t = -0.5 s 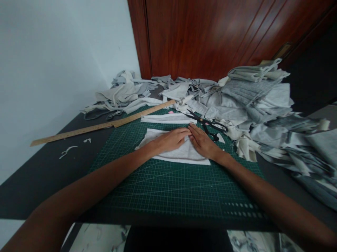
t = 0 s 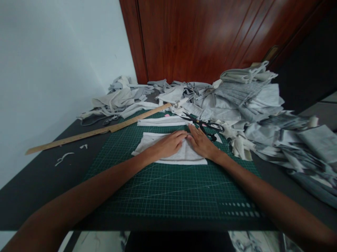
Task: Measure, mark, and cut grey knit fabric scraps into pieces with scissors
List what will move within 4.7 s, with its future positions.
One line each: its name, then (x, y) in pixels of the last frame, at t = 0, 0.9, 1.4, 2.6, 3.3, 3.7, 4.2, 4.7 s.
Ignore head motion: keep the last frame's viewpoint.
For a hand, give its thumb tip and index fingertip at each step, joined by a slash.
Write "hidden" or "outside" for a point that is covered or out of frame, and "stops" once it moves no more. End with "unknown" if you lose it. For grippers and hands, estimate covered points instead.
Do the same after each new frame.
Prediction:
light grey knit fabric piece: (171, 153) (159, 164) (160, 163) (158, 164) (156, 157) (156, 157) (156, 158) (168, 150)
left hand: (182, 142)/(189, 136) (166, 150)/(176, 144) (169, 149)/(174, 139) (168, 150)/(174, 146) (165, 139)/(166, 132) (162, 140)/(167, 130) (167, 141)/(172, 136) (166, 143)/(173, 133)
right hand: (187, 137)/(187, 126) (190, 135)/(187, 127) (192, 132)/(190, 137) (190, 133)/(185, 129) (181, 146)/(175, 143) (183, 143)/(177, 140) (177, 151)/(173, 140) (184, 138)/(182, 138)

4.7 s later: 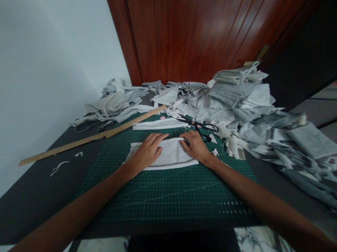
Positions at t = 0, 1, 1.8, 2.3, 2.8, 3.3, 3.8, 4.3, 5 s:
light grey knit fabric piece: (164, 154) (168, 153) (167, 153) (157, 149) (158, 150) (158, 152) (158, 155) (161, 161) (162, 162)
black tailor's scissors: (196, 125) (197, 124) (202, 123) (200, 129) (190, 131) (192, 129) (191, 133) (182, 143) (184, 141)
left hand: (162, 147)/(168, 136) (164, 153)/(171, 143) (164, 151)/(166, 148) (156, 143)/(155, 142) (156, 144)/(158, 131) (158, 145)/(159, 131) (160, 145)/(161, 140) (164, 142)/(158, 154) (163, 148)/(167, 146)
right hand: (179, 141)/(178, 141) (201, 132)/(204, 128) (212, 132)/(211, 125) (218, 138)/(210, 134) (204, 139)/(197, 131) (204, 140)/(202, 135) (204, 140)/(200, 136) (195, 148)/(191, 142) (196, 148)/(193, 141)

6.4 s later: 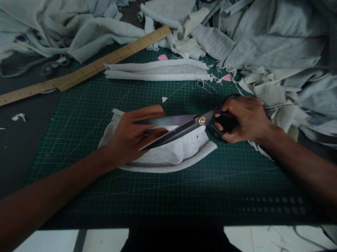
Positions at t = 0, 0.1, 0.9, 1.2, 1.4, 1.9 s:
left hand: (170, 131)/(165, 132) (171, 132)/(166, 131) (165, 127)/(166, 132) (169, 127)/(170, 126) (172, 133)/(168, 133) (165, 132)/(161, 134)

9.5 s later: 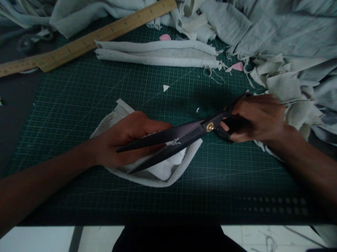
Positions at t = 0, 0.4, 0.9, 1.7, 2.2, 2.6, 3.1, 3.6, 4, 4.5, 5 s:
black tailor's scissors: (206, 128) (206, 128) (205, 127) (209, 128) (207, 129) (205, 128) (208, 126) (206, 128) (206, 128) (212, 113) (209, 128)
left hand: (171, 146)/(168, 152) (170, 147)/(163, 155) (170, 147)/(164, 155) (172, 151)/(160, 156) (169, 150)/(159, 157) (168, 151)/(157, 158) (173, 145)/(156, 154) (170, 150)/(155, 156) (165, 153)/(159, 159) unknown

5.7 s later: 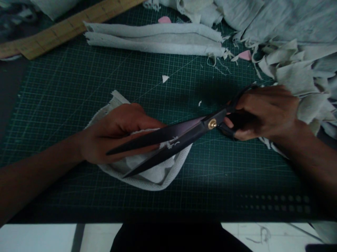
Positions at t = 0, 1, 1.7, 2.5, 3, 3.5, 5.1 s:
light grey knit fabric piece: (151, 169) hidden (151, 155) (154, 156) (155, 155) (156, 156) (158, 153)
black tailor's scissors: (208, 125) (212, 106) (221, 104) (208, 120) (208, 118) (206, 120) (205, 119)
right hand: (220, 120)/(233, 117) (227, 107)/(236, 110) (231, 111)/(238, 111) (224, 116)/(235, 114) (224, 116)/(233, 113) (222, 117)/(232, 116) (223, 114)/(231, 117)

